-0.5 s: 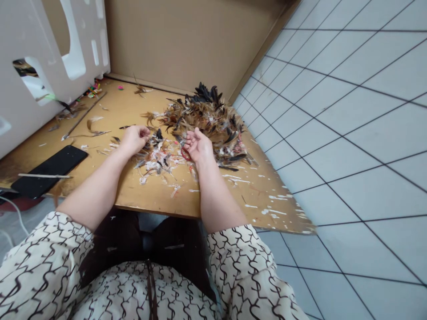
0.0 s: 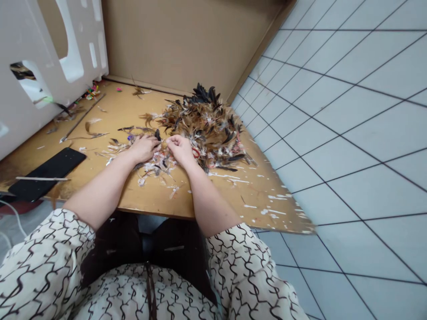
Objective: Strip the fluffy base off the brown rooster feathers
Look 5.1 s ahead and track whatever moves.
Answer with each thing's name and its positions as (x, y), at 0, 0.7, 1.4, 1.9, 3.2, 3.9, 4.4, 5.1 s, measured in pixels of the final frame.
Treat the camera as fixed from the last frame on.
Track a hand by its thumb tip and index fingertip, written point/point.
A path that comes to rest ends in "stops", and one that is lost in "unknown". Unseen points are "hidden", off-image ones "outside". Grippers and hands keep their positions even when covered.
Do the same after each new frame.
brown rooster feather bunch: (165, 141) (147, 158) (154, 146) (154, 144) (171, 129) (169, 130) (161, 138) (166, 131)
left hand: (158, 147)/(160, 146) (138, 143)/(139, 138) (148, 129)/(141, 129) (159, 139)/(153, 137) (153, 137)/(152, 132) (158, 137)/(152, 135) (164, 142)/(157, 138) (163, 145)/(159, 143)
right hand: (164, 140)/(166, 143) (149, 157)/(149, 155) (154, 145)/(155, 147) (152, 146)/(156, 147) (160, 136)/(168, 141) (159, 138)/(166, 142) (155, 140)/(161, 144) (156, 137)/(164, 142)

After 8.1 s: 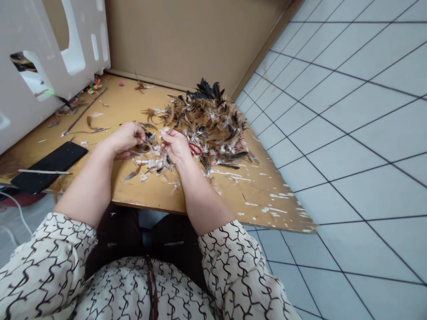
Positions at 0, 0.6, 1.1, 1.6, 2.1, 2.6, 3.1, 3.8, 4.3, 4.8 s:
brown rooster feather bunch: (163, 130) (156, 137) (169, 129) (155, 139) (166, 128) (165, 129) (162, 130) (164, 128) (163, 131) (167, 127)
left hand: (142, 144)/(144, 145) (140, 132)/(143, 131) (144, 137)/(146, 136) (151, 140)/(148, 140) (162, 132)/(159, 131) (168, 139)/(161, 139) (163, 134)/(158, 134) (163, 136)/(160, 136) (161, 138)/(154, 139) unknown
right hand: (155, 131)/(163, 133) (149, 138)/(162, 143) (164, 128)/(170, 132) (154, 143)/(156, 144) (161, 129)/(167, 130) (160, 129)/(167, 130) (158, 130)/(164, 132) (155, 131)/(161, 132) (158, 131)/(160, 130) (160, 130)/(165, 130)

